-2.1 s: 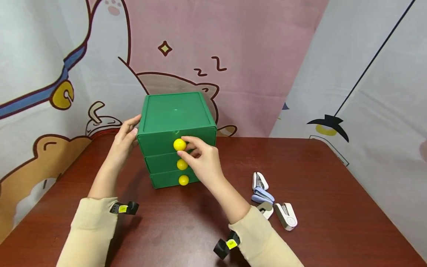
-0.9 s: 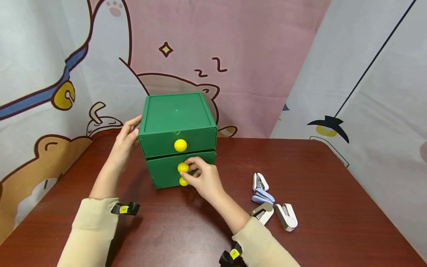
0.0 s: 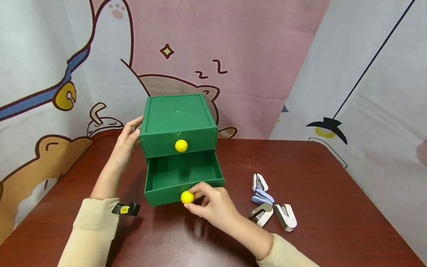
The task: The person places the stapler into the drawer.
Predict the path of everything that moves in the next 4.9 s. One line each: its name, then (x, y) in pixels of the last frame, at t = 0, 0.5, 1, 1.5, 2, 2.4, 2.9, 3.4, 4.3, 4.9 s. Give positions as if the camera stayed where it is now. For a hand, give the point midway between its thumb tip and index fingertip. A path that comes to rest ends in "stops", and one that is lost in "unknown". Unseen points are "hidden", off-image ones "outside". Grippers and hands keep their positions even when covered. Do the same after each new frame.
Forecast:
small white stapler: (260, 182) (260, 182) (260, 182) (260, 182) (260, 182) (260, 182) (260, 182) (260, 181) (254, 174) (238, 169)
right hand: (192, 201) (196, 204) (231, 188) (259, 174) (266, 176) (268, 181) (265, 183) (265, 181) (260, 176) (244, 170)

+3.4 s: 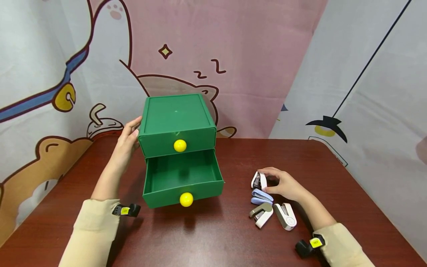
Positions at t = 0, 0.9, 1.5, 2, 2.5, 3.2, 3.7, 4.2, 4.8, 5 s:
small white stapler: (259, 180) (253, 174) (237, 168) (212, 165) (203, 164) (206, 174) stops
right hand: (265, 181) (259, 175) (243, 169) (220, 166) (210, 165) (210, 170) (219, 164) (241, 173) (256, 186) (259, 189)

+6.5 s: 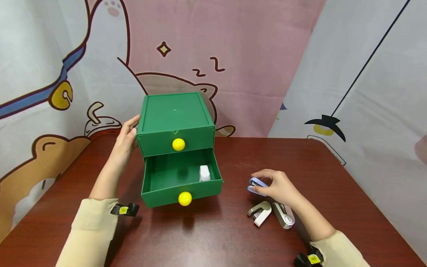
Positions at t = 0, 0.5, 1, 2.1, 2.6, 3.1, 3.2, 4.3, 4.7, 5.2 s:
small light blue stapler: (258, 186) (251, 176) (241, 164) (199, 163) (190, 167) (192, 170) (191, 170) (191, 176) stops
right hand: (257, 183) (249, 173) (240, 161) (196, 163) (188, 168) (191, 170) (192, 170) (213, 168) (228, 173) (242, 189)

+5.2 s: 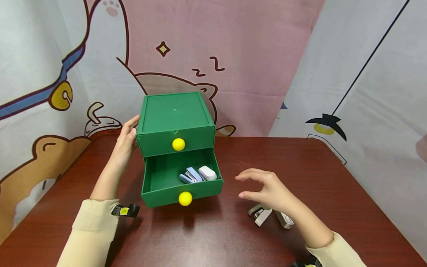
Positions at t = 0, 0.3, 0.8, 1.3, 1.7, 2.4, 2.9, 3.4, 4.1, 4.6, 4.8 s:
brown and white stapler: (260, 214) (260, 214) (260, 214) (261, 215) (259, 214) (246, 194) (228, 177) (203, 170) (176, 170) (170, 173) (170, 175)
right hand: (242, 188) (248, 200) (258, 214) (258, 219) (257, 217) (241, 194) (223, 176) (199, 169) (174, 170) (166, 172) (167, 174)

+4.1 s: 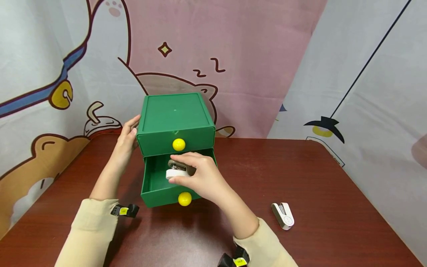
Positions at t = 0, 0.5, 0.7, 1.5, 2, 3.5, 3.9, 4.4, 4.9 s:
green drawer with yellow knob: (183, 192) (183, 192) (183, 192) (183, 192) (183, 192) (183, 192) (182, 189) (180, 172) (180, 161)
brown and white stapler: (177, 170) (171, 173) (171, 174) (166, 183) (166, 183) (166, 183) (166, 183) (166, 183) hidden
right hand: (174, 170) (167, 172) (167, 173) (170, 174) (169, 172) (186, 202) (186, 197) (184, 177) (183, 166)

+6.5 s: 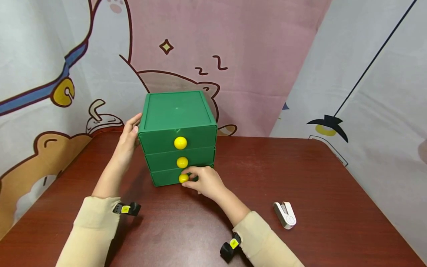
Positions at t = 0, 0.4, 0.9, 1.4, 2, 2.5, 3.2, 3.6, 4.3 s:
green drawer with yellow knob: (183, 176) (183, 178) (184, 190) (186, 200) stops
white and gray stapler: (285, 215) (285, 215) (285, 215) (285, 215) (285, 215) (285, 215) (285, 215) (285, 216) (261, 201)
right hand: (186, 181) (186, 183) (189, 197) (191, 208) (218, 199) (255, 198) (282, 211) (283, 215) (259, 200)

